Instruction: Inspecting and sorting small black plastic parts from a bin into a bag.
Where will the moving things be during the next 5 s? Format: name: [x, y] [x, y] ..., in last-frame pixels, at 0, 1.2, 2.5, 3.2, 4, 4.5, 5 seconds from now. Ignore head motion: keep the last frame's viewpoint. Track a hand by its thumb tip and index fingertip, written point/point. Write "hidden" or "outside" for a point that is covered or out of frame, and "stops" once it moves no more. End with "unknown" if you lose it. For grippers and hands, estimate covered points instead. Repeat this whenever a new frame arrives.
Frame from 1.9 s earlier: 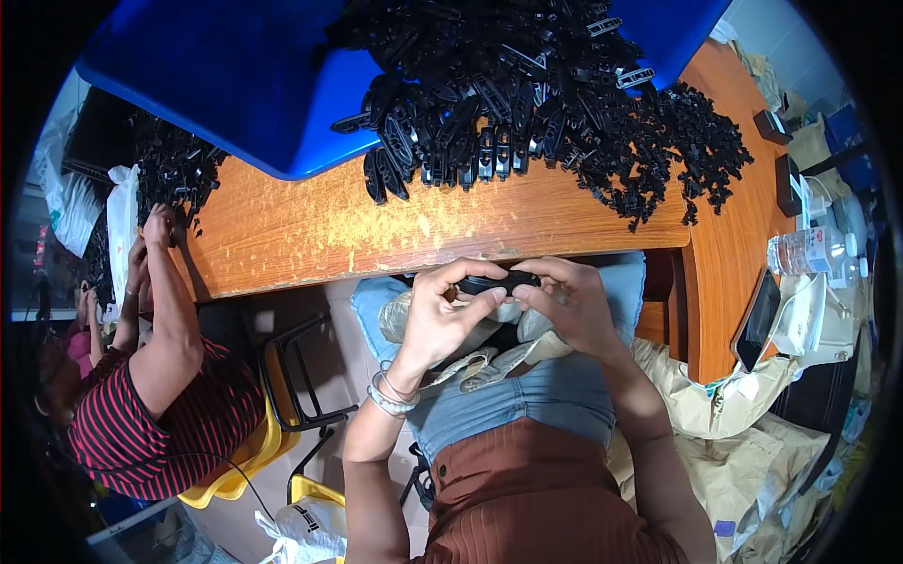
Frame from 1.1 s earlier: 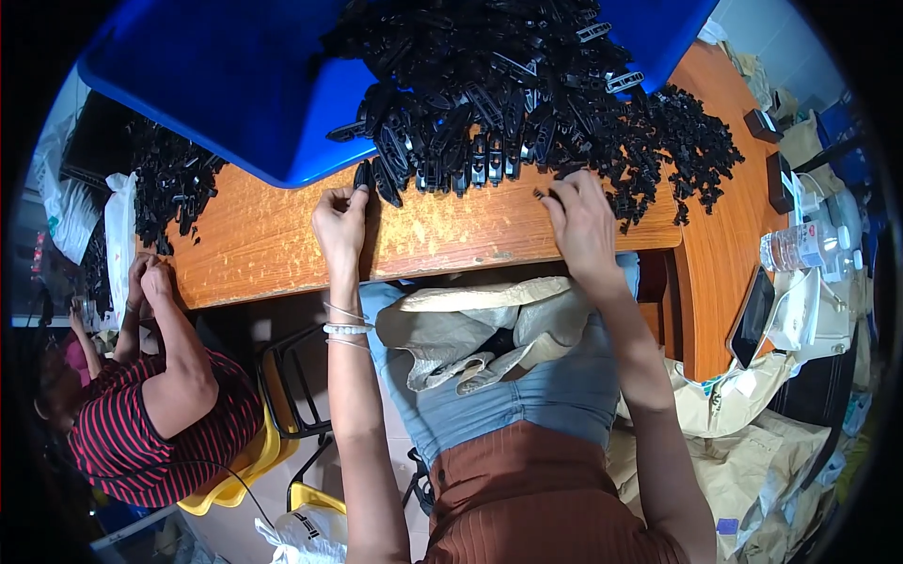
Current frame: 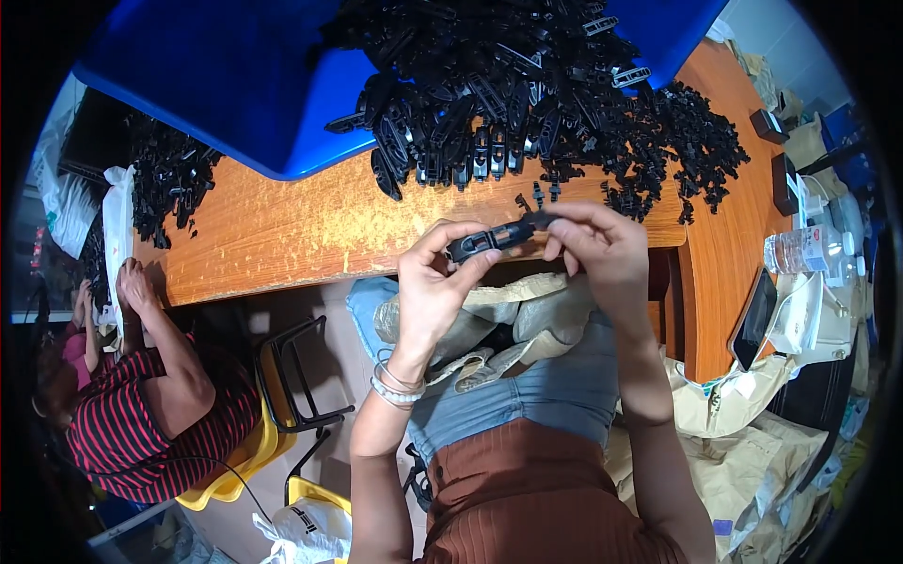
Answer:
black oblong plastic latch body: [487, 241] [494, 269] [498, 274] [504, 321] hidden hidden hidden
black oblong plastic latch body: [385, 175] [385, 175] [385, 175] [385, 175] [345, 180] [495, 281] [496, 282]
small black plastic insert: [539, 221] [517, 264] hidden hidden hidden hidden hidden
small black plastic insert: hidden hidden [573, 236] [573, 236] [574, 239] [513, 278] hidden
left hand: [495, 255]/[485, 231] [511, 282]/[509, 255] [505, 286]/[500, 260] [453, 251]/[453, 252] [355, 195]/[341, 191] [503, 296]/[500, 268] [499, 292]/[495, 275]
right hand: [553, 225]/[540, 209] [532, 262]/[534, 258] [536, 267]/[533, 260] [526, 320]/[522, 305] [571, 248]/[583, 243] [535, 290]/[529, 281] [517, 299]/[510, 273]

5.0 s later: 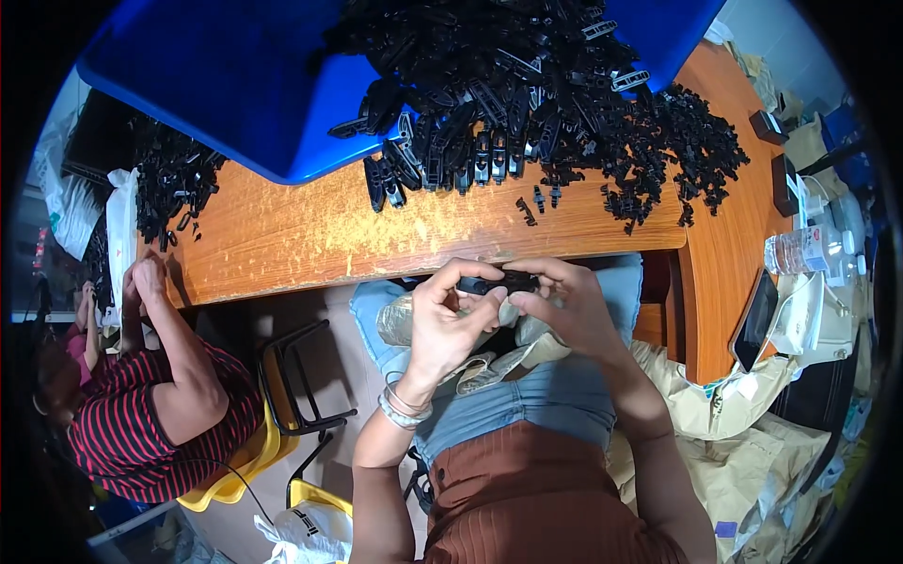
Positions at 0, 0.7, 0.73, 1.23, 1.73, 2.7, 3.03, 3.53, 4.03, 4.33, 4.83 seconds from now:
black oblong plastic latch body: [374, 183] [370, 177] [368, 176] [369, 176] [481, 265] [489, 292] hidden hidden hidden hidden hidden
black oblong plastic latch body: [392, 183] [392, 183] [392, 183] [392, 183] [392, 183] [392, 183] [386, 172] [469, 231] [487, 249] [508, 272] [493, 270]
small black plastic insert: [525, 211] [520, 206] [520, 204] [593, 204] hidden hidden hidden hidden hidden hidden hidden
small black plastic insert: hidden hidden hidden [538, 189] [538, 189] [538, 189] [539, 186] [526, 212] [541, 231] [488, 254] hidden
left hand: [500, 294]/[496, 277] [379, 184]/[359, 177] [377, 184]/[356, 178] [363, 187]/[354, 192] [490, 286]/[480, 234] [469, 263]/[478, 268] [390, 179]/[370, 183] [447, 245]/[444, 221] [486, 267]/[479, 240] [506, 278]/[485, 233] [495, 282]/[481, 263]
right hand: [518, 301]/[511, 275] [530, 221]/[536, 212] [529, 215]/[536, 207] [591, 215]/[592, 211] [501, 262]/[496, 248] [518, 296]/[507, 277] [545, 203]/[548, 193] [544, 213]/[534, 200] [557, 238]/[552, 223] [526, 255]/[520, 243] [528, 270]/[527, 254]

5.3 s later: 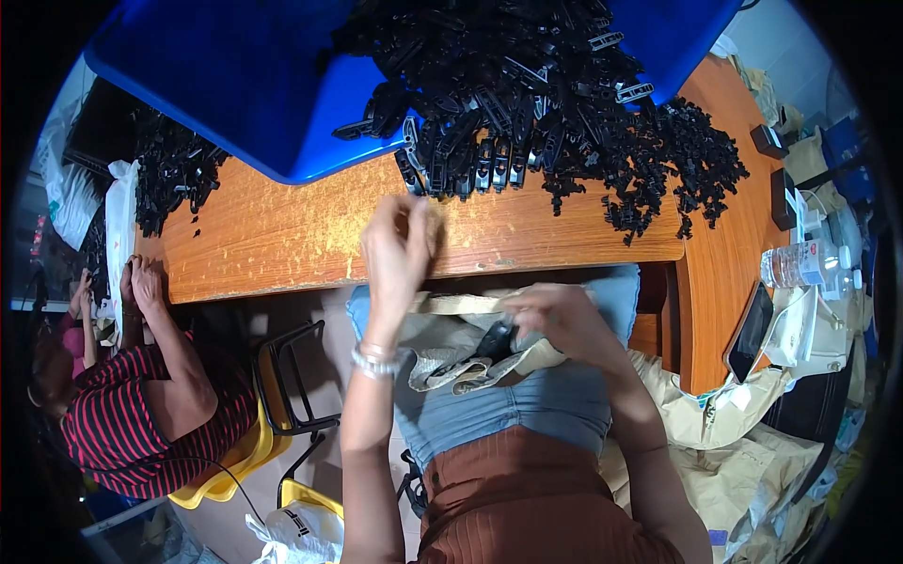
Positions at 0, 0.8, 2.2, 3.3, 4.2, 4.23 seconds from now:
black oblong plastic latch body: [409, 172] [424, 204] [498, 280] hidden hidden hidden
black oblong plastic latch body: hidden hidden hidden [420, 206] [505, 266] [506, 271]
small black plastic insert: hidden hidden hidden [552, 189] [512, 254] [512, 254]
left hand: [422, 210]/[419, 204] [416, 227]/[406, 213] [504, 290]/[497, 266] [428, 230]/[422, 218] [493, 277]/[480, 244] [494, 275]/[478, 240]
right hand: [525, 306]/[512, 299] [559, 223]/[552, 211] [537, 283]/[533, 266] [570, 198]/[574, 189] [529, 257]/[527, 248] [529, 258]/[528, 250]

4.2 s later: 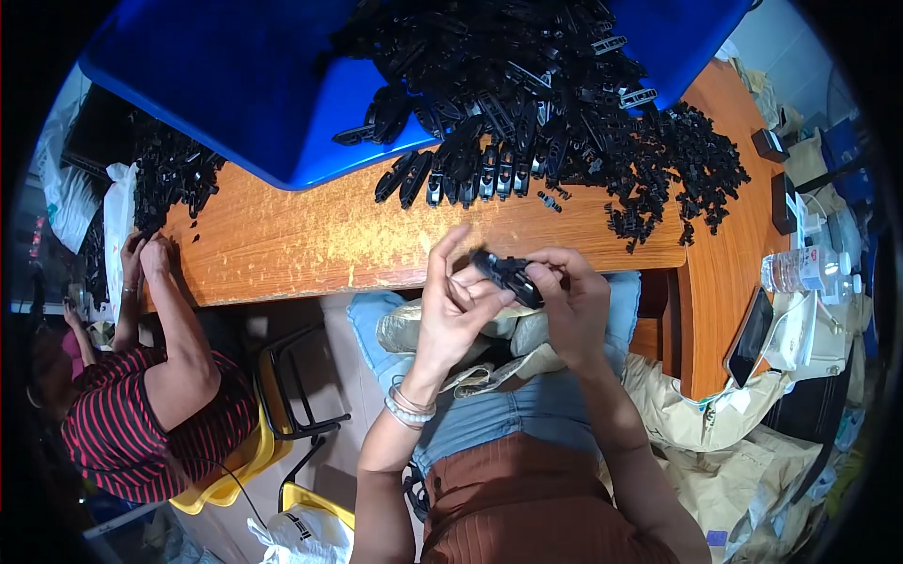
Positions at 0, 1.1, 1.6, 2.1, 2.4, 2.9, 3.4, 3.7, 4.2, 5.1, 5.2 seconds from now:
black oblong plastic latch body: [511, 279] [507, 343] hidden hidden hidden hidden hidden hidden hidden hidden hidden
black oblong plastic latch body: hidden hidden [448, 168] [512, 248] [510, 274] [513, 277] hidden hidden hidden hidden hidden
black oblong plastic latch body: [394, 178] [394, 178] [394, 178] [394, 178] [394, 178] [394, 178] [393, 172] [415, 185] [518, 254] [507, 269] [506, 272]
small black plastic insert: [549, 202] [549, 202] [549, 202] [526, 257] [529, 268] hidden hidden hidden hidden hidden hidden
small black plastic insert: hidden hidden hidden hidden hidden hidden hidden [552, 198] [527, 246] hidden hidden
left hand: [499, 284]/[483, 249] [470, 211]/[464, 202] [453, 181]/[437, 169] [497, 252]/[509, 229] [515, 292]/[512, 249] [512, 289]/[513, 270] [386, 180]/[371, 164] [408, 200]/[391, 192] [504, 277]/[502, 250] [505, 283]/[492, 263] [503, 288]/[491, 271]
right hand: [534, 267]/[533, 258] [530, 326]/[522, 311] [545, 202]/[546, 195] [544, 260]/[537, 246] [543, 272]/[536, 259] [531, 288]/[531, 263] [546, 257]/[542, 252] [564, 204]/[564, 193] [539, 263]/[534, 249] [531, 281]/[531, 259] [524, 287]/[526, 261]

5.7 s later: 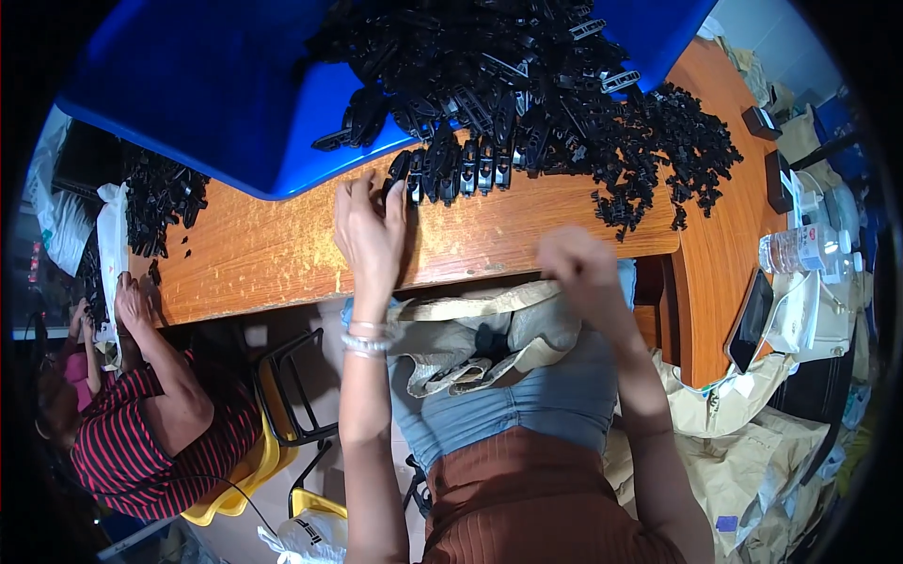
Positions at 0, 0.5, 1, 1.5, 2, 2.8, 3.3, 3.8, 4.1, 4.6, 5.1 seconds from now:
black oblong plastic latch body: [397, 175] [409, 210] [486, 267] [500, 277] hidden hidden hidden hidden hidden hidden hidden
black oblong plastic latch body: [416, 178] [416, 178] [416, 178] [416, 178] [414, 166] [494, 261] [515, 285] hidden hidden hidden hidden
black oblong plastic latch body: hidden hidden hidden hidden hidden hidden hidden [432, 166] [460, 211] [496, 240] [527, 280]
small black plastic insert: hidden [553, 178] [504, 258] hidden hidden hidden hidden hidden hidden hidden hidden
small black plastic insert: hidden hidden hidden hidden [570, 168] [510, 253] hidden hidden hidden hidden hidden
small black plastic insert: hidden hidden hidden hidden hidden hidden hidden hidden hidden [549, 220] [506, 265]
left hand: [395, 185]/[375, 179] [414, 221]/[395, 202] [496, 279]/[490, 253] [500, 281]/[505, 262] [413, 173]/[396, 176] [499, 273]/[495, 242] [501, 270]/[506, 271] [442, 168]/[426, 156] [458, 221]/[458, 201] [494, 258]/[488, 228] [520, 280]/[509, 245]
right hand: [545, 256]/[542, 250] [557, 182]/[561, 175] [522, 256]/[516, 248] [516, 288]/[510, 257] [580, 170]/[583, 159] [534, 254]/[531, 245] [530, 291]/[525, 267] [568, 177]/[569, 173] [576, 179]/[567, 170] [565, 218]/[553, 204] [541, 260]/[532, 244]

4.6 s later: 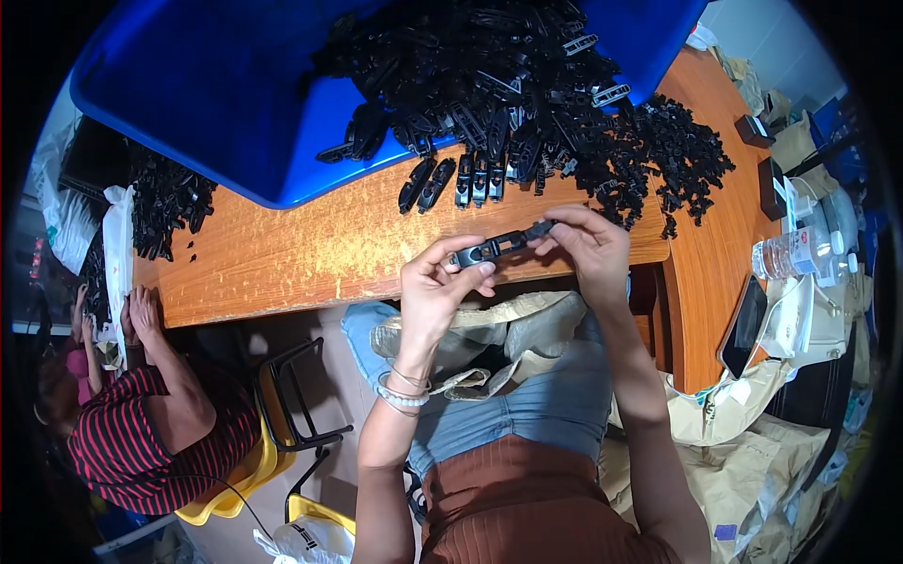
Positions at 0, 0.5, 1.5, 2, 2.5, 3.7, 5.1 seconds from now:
black oblong plastic latch body: [488, 250] [517, 287] hidden hidden hidden hidden hidden
black oblong plastic latch body: [463, 180] [463, 180] [460, 174] [454, 202] [494, 239] [504, 281] hidden
small black plastic insert: [539, 230] [497, 273] hidden hidden hidden hidden hidden
small black plastic insert: hidden hidden hidden [543, 195] [538, 201] [516, 270] hidden
left hand: [486, 266]/[481, 238] [510, 287]/[500, 254] [458, 182]/[444, 181] [448, 218]/[438, 219] [490, 245]/[490, 233] [515, 295]/[507, 268] [483, 171]/[460, 175]
right hand: [554, 228]/[543, 214] [531, 268]/[522, 253] [534, 242]/[532, 232] [558, 211]/[563, 198] [556, 207]/[552, 202] [536, 263]/[532, 258] [536, 202]/[536, 197]

